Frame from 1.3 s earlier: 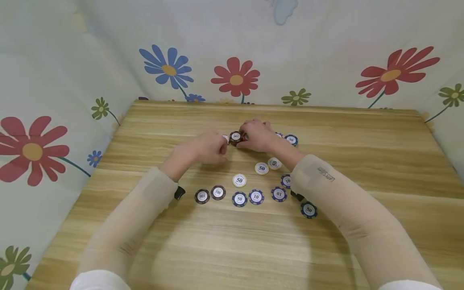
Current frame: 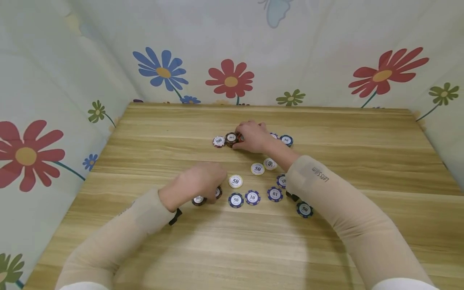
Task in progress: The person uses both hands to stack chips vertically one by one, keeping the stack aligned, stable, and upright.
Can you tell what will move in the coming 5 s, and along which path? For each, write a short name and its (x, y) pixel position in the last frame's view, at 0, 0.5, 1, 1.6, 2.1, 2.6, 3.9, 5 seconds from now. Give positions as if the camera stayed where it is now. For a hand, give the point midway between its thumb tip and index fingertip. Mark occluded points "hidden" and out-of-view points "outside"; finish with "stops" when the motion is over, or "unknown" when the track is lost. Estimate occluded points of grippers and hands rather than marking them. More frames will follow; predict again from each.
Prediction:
dark brown 100 poker chip: (217, 193) (218, 191) (216, 177) (217, 145) (226, 137) (231, 137) stops
left hand: (218, 194) (217, 192) (215, 178) (222, 147) (230, 140) (234, 141) (217, 168) (204, 198)

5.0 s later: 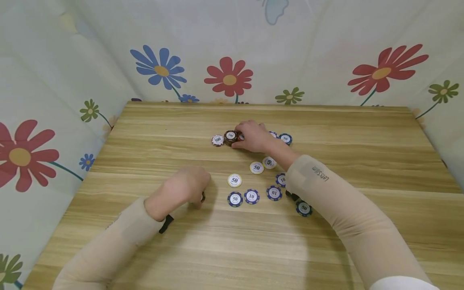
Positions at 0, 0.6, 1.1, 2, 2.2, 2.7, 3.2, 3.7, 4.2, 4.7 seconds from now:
dark brown 100 poker chip: (202, 197) (203, 197) (203, 184) (207, 158) (210, 150) (218, 137) (228, 134) stops
left hand: (203, 197) (202, 196) (203, 187) (210, 160) (213, 153) (223, 139) (231, 138) (233, 137) stops

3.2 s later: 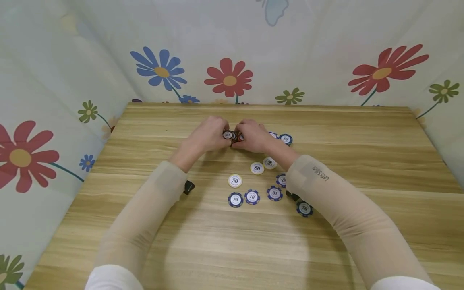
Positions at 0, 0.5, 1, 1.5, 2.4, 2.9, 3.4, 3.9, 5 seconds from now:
left hand: (231, 138) (233, 138) (234, 139) (235, 136) (238, 138) (239, 145) (247, 150) (251, 154) (250, 156)
right hand: (237, 141) (238, 141) (238, 141) (238, 141) (260, 131) (278, 137) (279, 153) (273, 162) (277, 163)

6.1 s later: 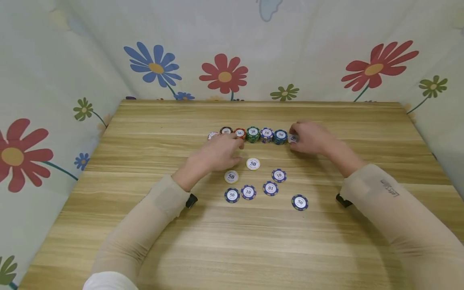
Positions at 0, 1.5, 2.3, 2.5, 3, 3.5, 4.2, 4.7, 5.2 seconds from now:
white 50 poker chip: (253, 164) (253, 164) (252, 165) (253, 165) (273, 151) (294, 139) stops
left hand: (247, 154) (231, 135) stops
right hand: (293, 140) (266, 157) (256, 168) (259, 167) (274, 152) (296, 141) (294, 139) (293, 140) (289, 134)

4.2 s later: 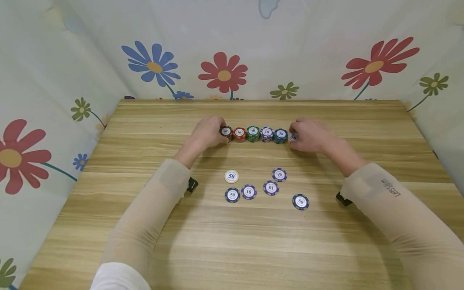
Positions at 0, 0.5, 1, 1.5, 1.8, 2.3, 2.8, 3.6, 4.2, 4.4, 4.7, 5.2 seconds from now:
white 50 poker chip: (231, 176) (231, 176) (231, 176) (231, 176) (231, 176) (231, 176) (232, 177) (248, 167) (283, 154) (293, 148) (300, 139) (296, 136)
right hand: (294, 138) (293, 138) (289, 132) (256, 155) (243, 167) (234, 175) (235, 177) (252, 168) (284, 156) (293, 150) (301, 141) (297, 138)

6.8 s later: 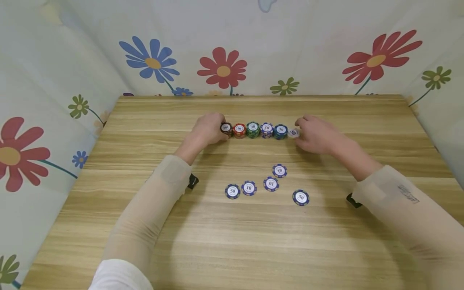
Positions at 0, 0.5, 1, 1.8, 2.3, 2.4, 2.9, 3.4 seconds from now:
left hand: (230, 133) (232, 131) (256, 128) (282, 131) (284, 134) stops
right hand: (298, 134) (302, 145) (303, 159) (301, 181) (300, 195) stops

